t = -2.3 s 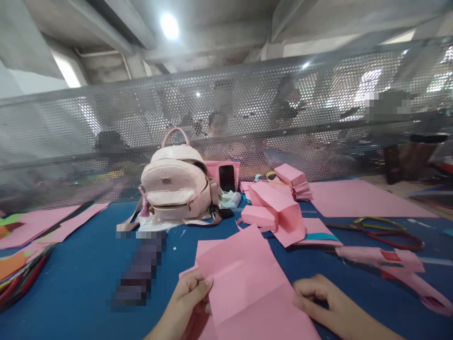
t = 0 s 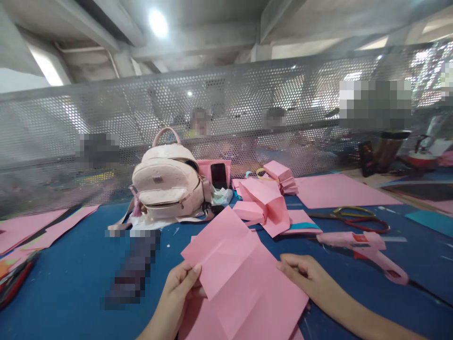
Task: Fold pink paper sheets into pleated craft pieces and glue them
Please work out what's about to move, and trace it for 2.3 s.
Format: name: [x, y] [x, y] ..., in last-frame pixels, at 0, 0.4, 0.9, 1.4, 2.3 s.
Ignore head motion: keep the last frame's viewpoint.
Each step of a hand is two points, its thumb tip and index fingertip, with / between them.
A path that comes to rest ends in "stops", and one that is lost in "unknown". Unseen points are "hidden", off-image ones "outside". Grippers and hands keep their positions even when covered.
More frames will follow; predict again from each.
creased pink paper sheet: [242, 276] [237, 273] [238, 272] [240, 285] [263, 334]
left hand: [205, 264]/[206, 273] [203, 262]/[207, 262] [203, 261]/[208, 259] [201, 264]/[206, 252] [233, 307]/[227, 261]
right hand: [274, 260]/[299, 277] [275, 260]/[286, 276] [275, 260]/[296, 281] [282, 262]/[305, 300] [258, 256]/[256, 259]

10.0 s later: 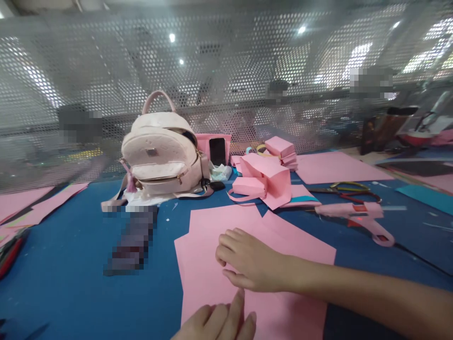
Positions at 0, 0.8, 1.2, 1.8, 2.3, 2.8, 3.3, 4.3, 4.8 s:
creased pink paper sheet: [277, 283] [286, 290] [288, 292] [292, 291] [294, 291] [300, 292] [301, 287] [301, 254] [297, 255]
right hand: [225, 271]/[225, 265] [228, 271]/[229, 268] [228, 270]/[228, 269] [230, 270]/[231, 270] [232, 271]/[232, 270] [233, 272]/[233, 270] [233, 272]/[233, 269] [225, 281]/[224, 275] [225, 284]/[225, 280]

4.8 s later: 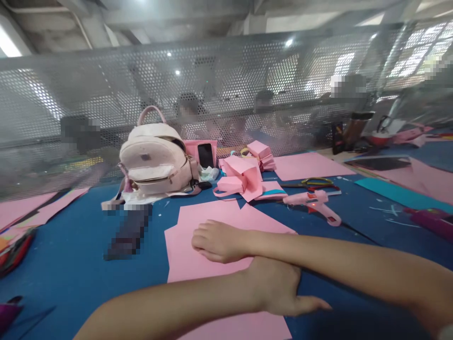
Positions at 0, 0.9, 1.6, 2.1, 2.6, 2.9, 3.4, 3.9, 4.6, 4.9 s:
creased pink paper sheet: [255, 229] [255, 266] [245, 269] [242, 259] [245, 278] [244, 280] [228, 257] [235, 262] [234, 263] [242, 257]
left hand: [334, 314]/[309, 257] [231, 223]/[235, 214] [223, 236]/[224, 226] [218, 239]/[224, 222] [230, 237]/[207, 246] [235, 241]/[206, 246] [213, 227]/[226, 233] [199, 234]/[207, 241] [196, 238]/[191, 242] [201, 236]/[201, 234]
right hand: [200, 254]/[201, 251] [281, 261]/[267, 234] [262, 276]/[239, 228] [254, 221]/[250, 202] [258, 218]/[252, 214] [262, 218]/[257, 213] [267, 220]/[274, 232] [273, 216]/[273, 226] [259, 212]/[263, 221] [263, 210]/[255, 204]

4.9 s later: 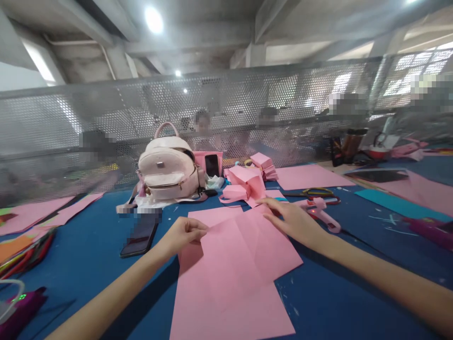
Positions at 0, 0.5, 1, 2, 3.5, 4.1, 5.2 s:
creased pink paper sheet: [248, 253] [265, 262] [252, 255] [245, 247] [245, 249] [246, 253] [254, 256]
left hand: [212, 233]/[211, 233] [220, 238]/[222, 222] [211, 256]/[220, 251] [205, 248]/[213, 242] [203, 245]/[212, 241] [211, 253]/[221, 249] [229, 295]/[245, 293]
right hand: [265, 212]/[258, 208] [227, 232]/[227, 234] [219, 239]/[223, 238] [221, 242]/[222, 234] [215, 238]/[220, 240] [215, 239]/[221, 241] unknown

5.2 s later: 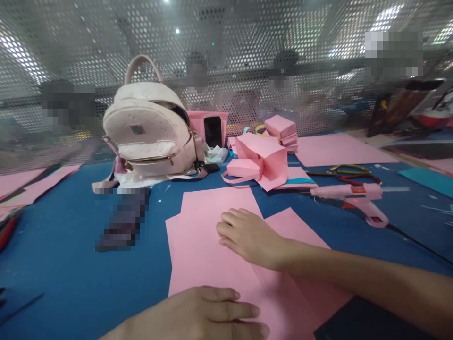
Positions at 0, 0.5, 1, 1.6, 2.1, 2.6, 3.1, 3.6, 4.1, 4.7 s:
creased pink paper sheet: [283, 281] [283, 276] [283, 272] [282, 276] [287, 279] [284, 274] [280, 275] [286, 281] [288, 288] [288, 306]

